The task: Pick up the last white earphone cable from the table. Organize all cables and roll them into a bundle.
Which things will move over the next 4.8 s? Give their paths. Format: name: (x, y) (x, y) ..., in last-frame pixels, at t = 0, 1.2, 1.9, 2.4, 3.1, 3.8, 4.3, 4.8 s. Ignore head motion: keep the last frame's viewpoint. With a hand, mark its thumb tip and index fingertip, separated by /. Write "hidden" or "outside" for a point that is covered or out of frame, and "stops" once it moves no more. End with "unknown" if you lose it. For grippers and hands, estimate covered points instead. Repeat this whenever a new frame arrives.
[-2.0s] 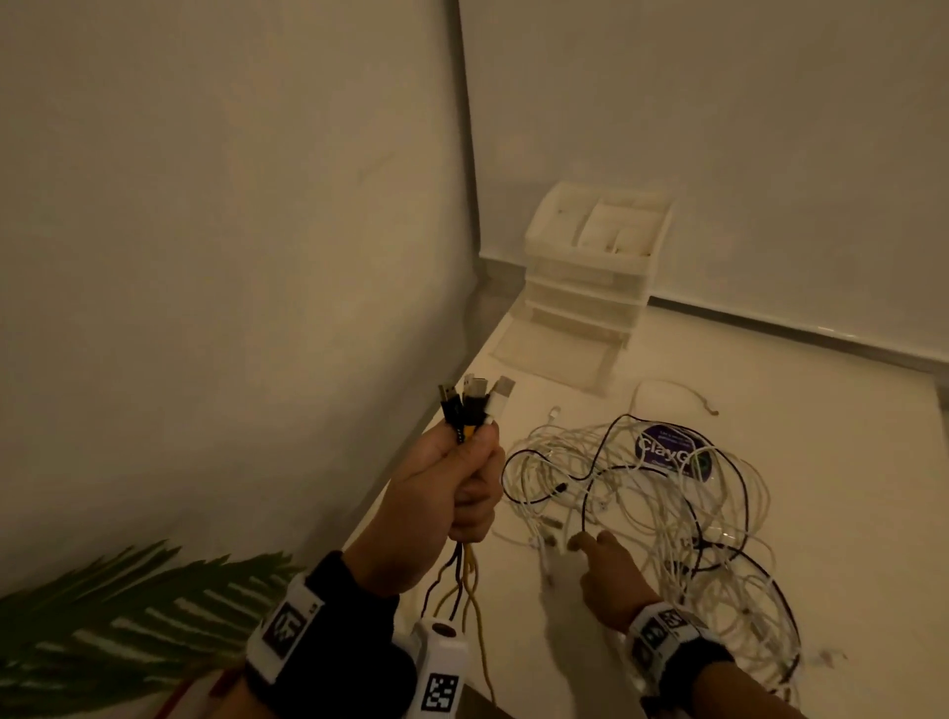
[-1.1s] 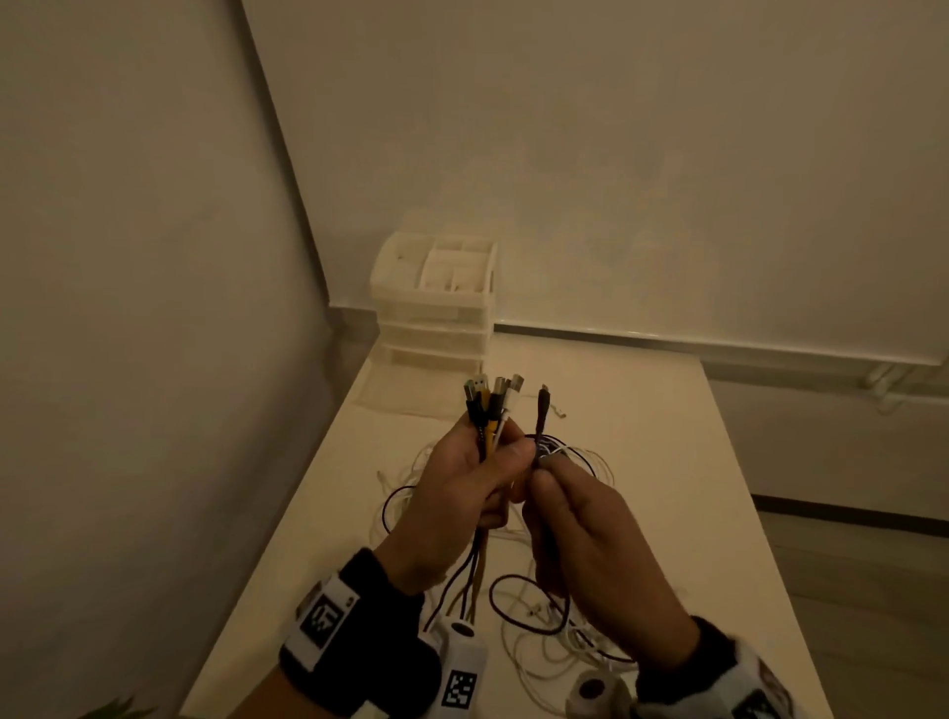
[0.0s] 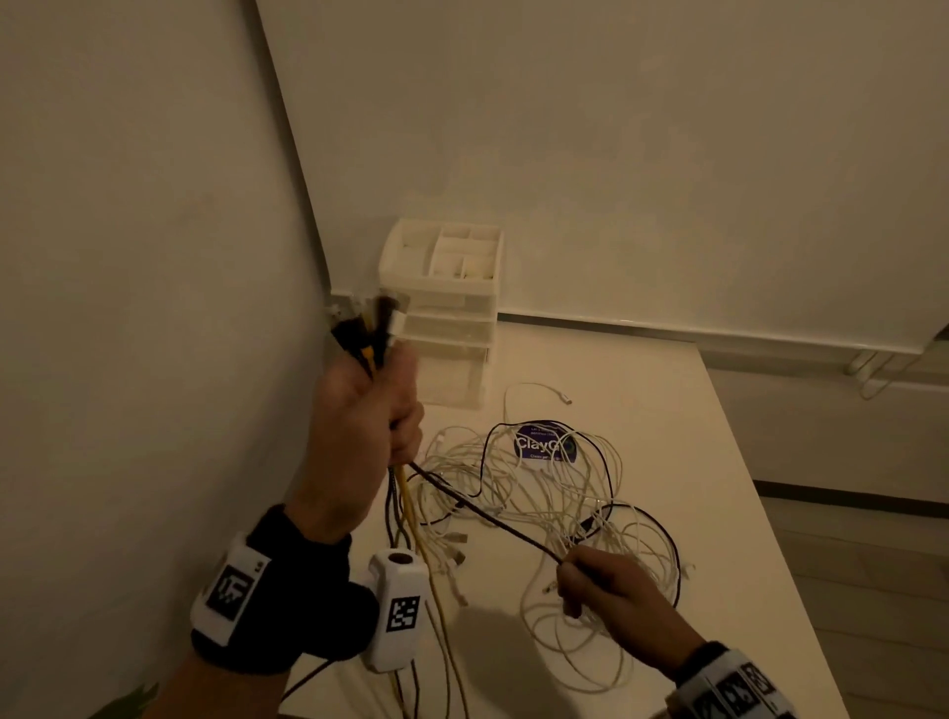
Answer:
bundle of USB cables: (385, 400) (403, 395) (576, 434) (457, 375) (565, 456) hidden hidden hidden
thick black cable: (482, 511) (506, 392) (484, 377) (520, 382) (605, 479) hidden hidden hidden
left hand: (415, 355)/(398, 396) (439, 369)/(435, 393) (598, 441)/(594, 439) (493, 348)/(484, 347) (597, 459)/(614, 444) unknown
right hand: (561, 563)/(569, 601) (623, 490)/(613, 499) (609, 449)/(597, 465) (617, 473)/(617, 495) (608, 468)/(601, 509) unknown

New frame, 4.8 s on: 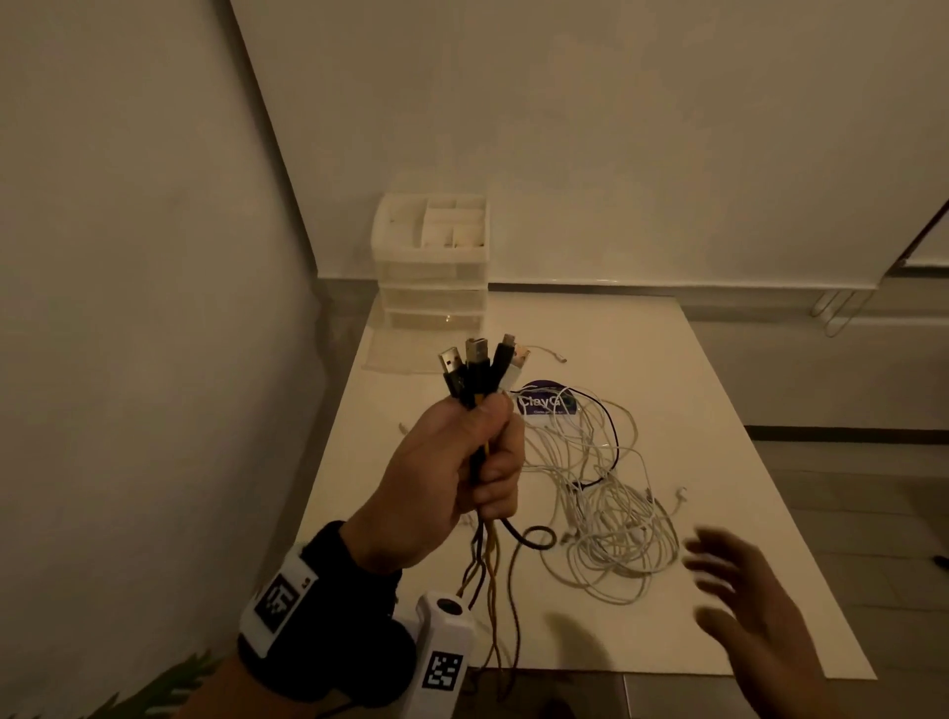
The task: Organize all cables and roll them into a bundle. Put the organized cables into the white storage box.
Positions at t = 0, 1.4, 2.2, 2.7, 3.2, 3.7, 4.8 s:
bundle of USB cables: hidden (344, 440) (427, 396) (545, 346) (535, 343) (445, 287) (533, 338)
white USB cable: (471, 504) (471, 504) (535, 371) (587, 335) (570, 353) (519, 390) (589, 340)

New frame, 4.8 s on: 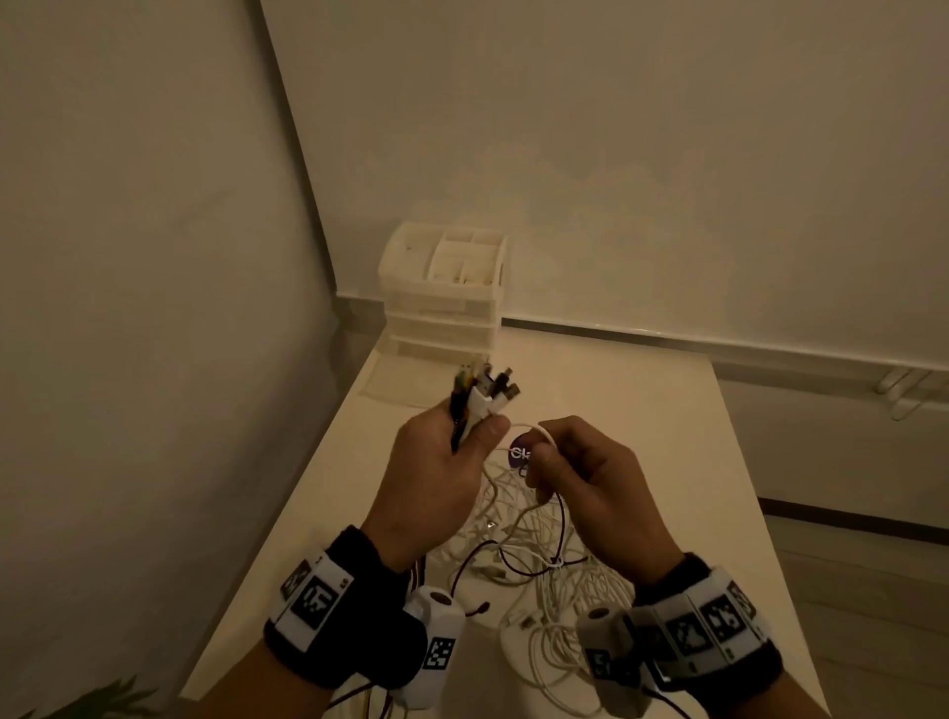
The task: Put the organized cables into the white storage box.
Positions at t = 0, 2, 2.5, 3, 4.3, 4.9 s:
bundle of USB cables: (472, 418) (410, 444) hidden hidden (207, 583) (279, 531)
white USB cable: (534, 430) (478, 487) hidden hidden outside hidden
white USB cable: hidden hidden (501, 622) (501, 622) (501, 622) (472, 567)
left hand: (499, 416)/(503, 412) (447, 447)/(445, 448) unknown
right hand: (537, 446)/(525, 450) (510, 514)/(485, 534) unknown

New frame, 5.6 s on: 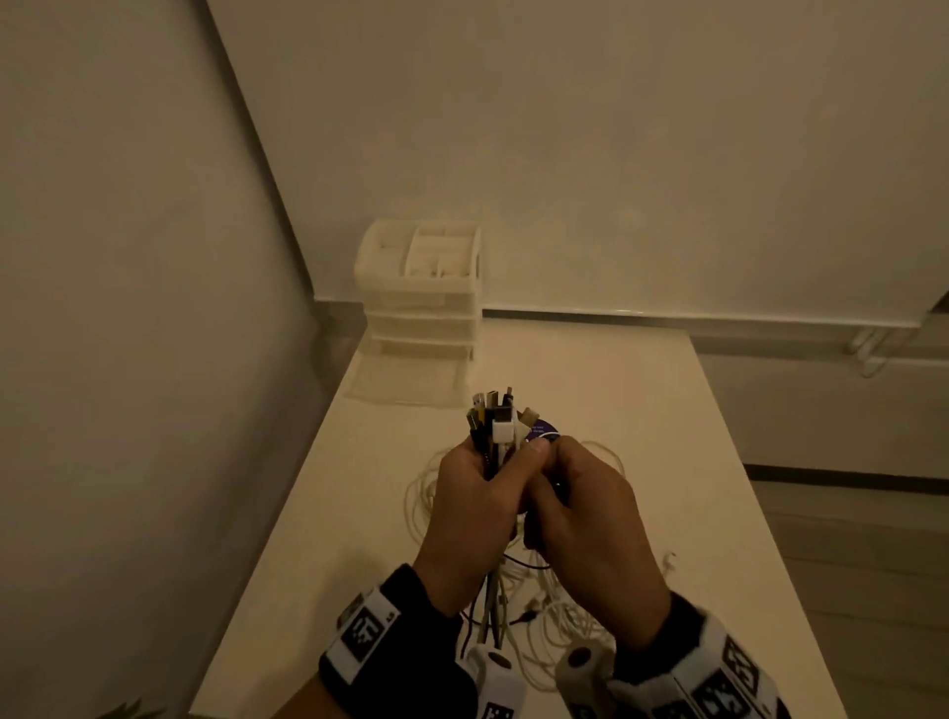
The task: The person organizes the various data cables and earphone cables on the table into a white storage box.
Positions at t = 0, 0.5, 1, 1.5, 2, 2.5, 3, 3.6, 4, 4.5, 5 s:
bundle of USB cables: (495, 452) (410, 437) (321, 399) (460, 437) (282, 384) (475, 446) (385, 366) (292, 444) (217, 505) (107, 597) (95, 614)
thin black cable: (526, 566) (526, 566) (526, 566) (526, 566) (526, 566) (526, 566) (526, 566) (526, 566) (526, 566) (526, 566) (501, 566)
white USB cable: (531, 452) (488, 483) (460, 481) (506, 451) (426, 385) (520, 462) (487, 414) (404, 505) (326, 590) outside hidden
left hand: (539, 443)/(550, 450) (421, 393)/(444, 443) (383, 397)/(376, 426) (491, 445)/(489, 447) (313, 345)/(316, 381) (498, 453)/(503, 457) (425, 352)/(434, 366) unknown
right hand: (523, 463)/(520, 485) (518, 511)/(518, 553) (522, 531)/(534, 558) (526, 445)/(508, 486) (545, 483)/(548, 516) (523, 459)/(527, 501) (517, 466)/(520, 495) unknown

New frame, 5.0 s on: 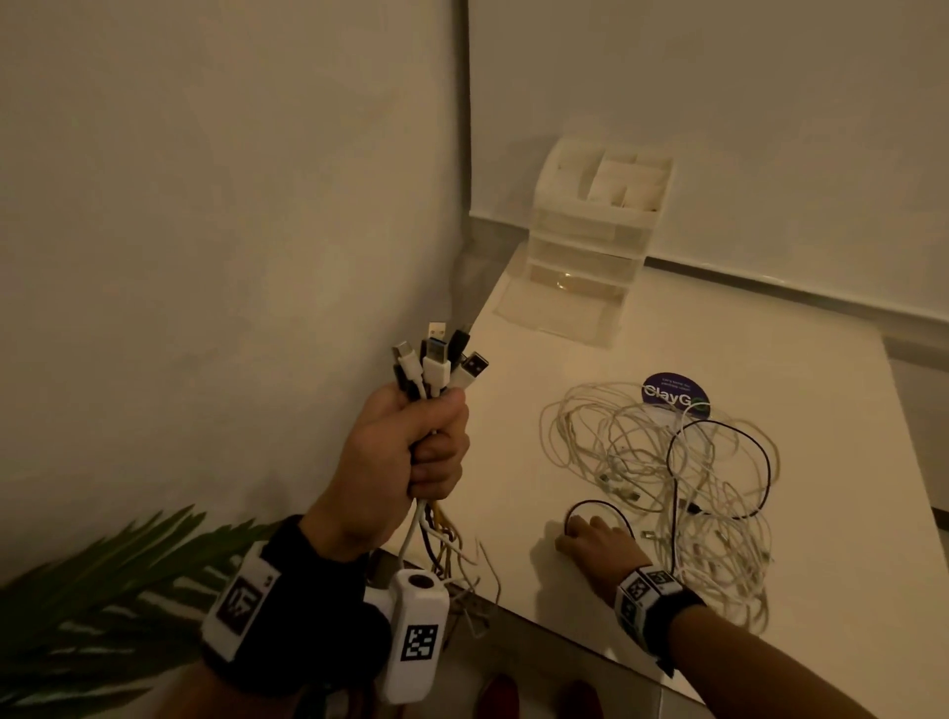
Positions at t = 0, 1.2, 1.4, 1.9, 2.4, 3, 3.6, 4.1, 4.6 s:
bundle of USB cables: (433, 415) (630, 345) (685, 340) (724, 347) (586, 230) (732, 380) (531, 258) (676, 398) (621, 291)
thin black cable: (670, 497) (803, 323) (849, 321) outside (897, 347) (928, 369) (816, 295) (756, 303) (795, 316)
left hand: (462, 399)/(418, 437) (678, 342)/(643, 363) (745, 343)/(710, 357) (763, 334)/(753, 378) (611, 185)/(580, 252) (769, 405)/(769, 371) (567, 225)/(552, 271) (685, 417)/(708, 400) (654, 296)/(645, 276)
right hand: (584, 558)/(559, 535) (745, 349)/(719, 346) (751, 370)/(732, 371) (724, 408)/(744, 412) (702, 467)/(691, 489) (765, 392)/(762, 438) (759, 448)/(739, 482) (705, 439)/(711, 483) (742, 418)/(725, 448)

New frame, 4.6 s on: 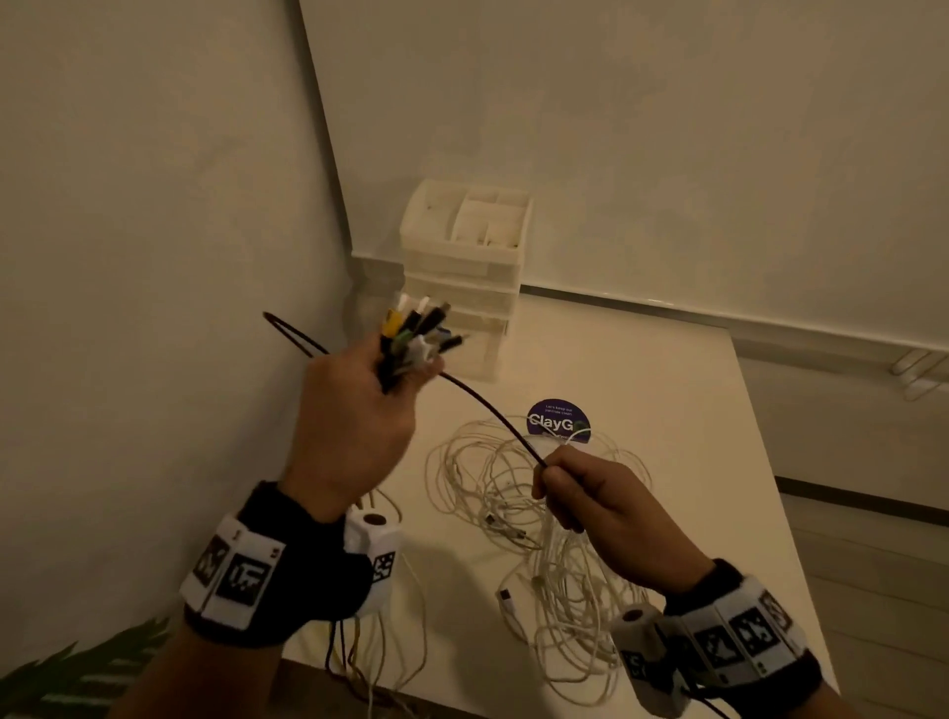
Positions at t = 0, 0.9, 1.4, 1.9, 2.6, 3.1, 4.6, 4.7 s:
bundle of USB cables: (408, 356) (469, 460) (269, 431) (296, 480) (214, 475) (271, 453) (267, 430) (267, 443)
thin black cable: (482, 403) (519, 502) (430, 608) (332, 650) hidden hidden (352, 588) (351, 589)
left hand: (441, 358)/(432, 337) (508, 471)/(515, 456) (320, 406)/(327, 422) (324, 462)/(312, 481) (200, 308)/(181, 373) (203, 282)/(181, 348) (288, 280)/(283, 338) (293, 301)/(287, 355)
right hand: (550, 467)/(541, 498) (542, 498)/(530, 559) unknown

